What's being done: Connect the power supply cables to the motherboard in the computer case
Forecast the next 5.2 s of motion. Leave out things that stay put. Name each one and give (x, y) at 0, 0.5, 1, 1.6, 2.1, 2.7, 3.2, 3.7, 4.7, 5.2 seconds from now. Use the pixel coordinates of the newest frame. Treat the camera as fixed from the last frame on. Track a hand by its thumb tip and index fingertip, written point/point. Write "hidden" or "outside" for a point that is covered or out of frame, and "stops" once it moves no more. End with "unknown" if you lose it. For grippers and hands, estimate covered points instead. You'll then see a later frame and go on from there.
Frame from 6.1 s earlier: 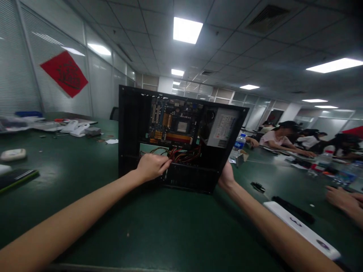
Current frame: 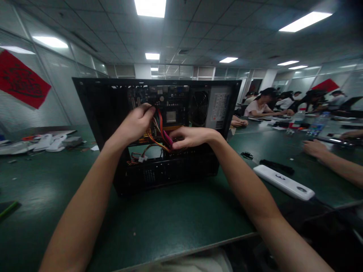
multicolored power cable bundle with black connector: (161, 130) (189, 149) (193, 130) (225, 121) (224, 128) (197, 137) (183, 139) (185, 142) (170, 144) (198, 175)
left hand: (156, 107)/(157, 114) (174, 133)/(173, 147) (170, 151)/(168, 154) (160, 158)/(162, 153) (162, 138)/(163, 139) (170, 147)/(176, 128) (174, 137)/(176, 116) (179, 139)/(183, 119) (167, 122)/(168, 120) (165, 123)/(154, 134)
right hand: (168, 150)/(172, 150) (201, 160)/(204, 162) (202, 143)/(200, 146) (243, 100)/(234, 117) (240, 126)/(232, 136) (182, 129)/(192, 136) (176, 127)/(187, 134) (181, 137)/(184, 139) (171, 139)/(163, 144) (172, 165)/(167, 163)

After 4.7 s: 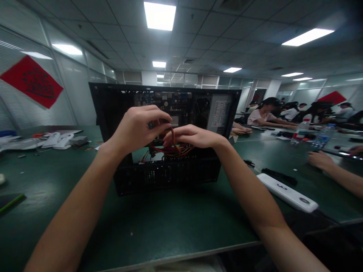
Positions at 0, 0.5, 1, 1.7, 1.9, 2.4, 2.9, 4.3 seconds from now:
multicolored power cable bundle with black connector: (171, 146) (197, 177) (193, 178) (188, 146) (184, 147) (180, 148) (176, 146) (180, 164)
left hand: (170, 125)/(171, 123) (168, 125)/(157, 135) (169, 169)/(167, 163) (177, 151)/(181, 152) (170, 143)/(172, 143) (171, 141)/(173, 135) (174, 137)/(175, 134) (169, 183)/(172, 178)
right hand: (173, 141)/(165, 145) (172, 165)/(168, 164) (180, 187)/(177, 186) (182, 126)/(179, 126) (181, 131)/(176, 132) (189, 138)/(173, 136) (182, 135)/(181, 134) (172, 161)/(166, 157)

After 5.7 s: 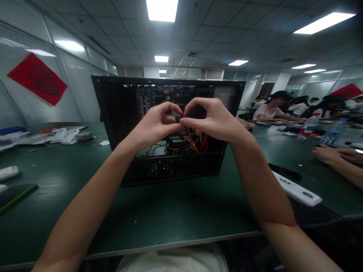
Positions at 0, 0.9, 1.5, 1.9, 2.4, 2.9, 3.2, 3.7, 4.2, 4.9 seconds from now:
multicolored power cable bundle with black connector: (193, 136) (200, 134) (198, 133) (196, 133) (192, 132) (192, 130) (196, 132) (191, 134) (192, 136) (185, 140)
left hand: (190, 127)/(183, 116) (198, 133)/(197, 137) (197, 135)/(197, 133) (195, 131)/(188, 134) (182, 122)/(186, 121) (181, 118)/(183, 112) (192, 128)/(191, 126) (185, 127)/(186, 130) (197, 132)/(193, 133) (186, 134)/(182, 129)
right hand: (177, 123)/(183, 119) (182, 116)/(183, 114) (182, 112)/(184, 111) (183, 106)/(185, 105) (186, 107)/(185, 108) (187, 103)/(189, 107) (188, 105)/(191, 110) (178, 108)/(188, 114) (180, 113)/(184, 116) (184, 127)/(180, 128)

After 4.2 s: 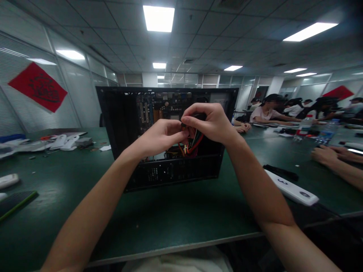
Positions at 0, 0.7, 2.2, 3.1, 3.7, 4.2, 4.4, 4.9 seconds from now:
multicolored power cable bundle with black connector: (191, 141) (185, 145) (184, 144) (182, 142) (181, 141) (183, 142) stops
left hand: (195, 137)/(192, 138) (185, 139)/(181, 134) (184, 137)/(182, 141) (176, 135)/(174, 136) (178, 144)/(178, 144) (183, 142)/(181, 143) (179, 140)/(180, 142) (185, 140)/(183, 141)
right hand: (179, 120)/(183, 122) (183, 133)/(179, 133) (183, 130)/(177, 124) (177, 131)/(171, 125) (177, 129)/(174, 122) (180, 133)/(174, 126) (182, 131)/(174, 124) (184, 129)/(178, 125)

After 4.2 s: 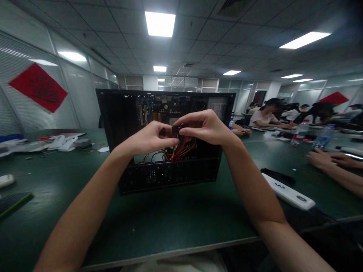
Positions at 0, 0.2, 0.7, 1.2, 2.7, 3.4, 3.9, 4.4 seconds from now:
right hand: (178, 135)/(172, 128) (179, 134)/(172, 127) (181, 132)/(176, 128) (180, 136)/(176, 132) (178, 134)/(179, 134) (177, 136)/(180, 137) stops

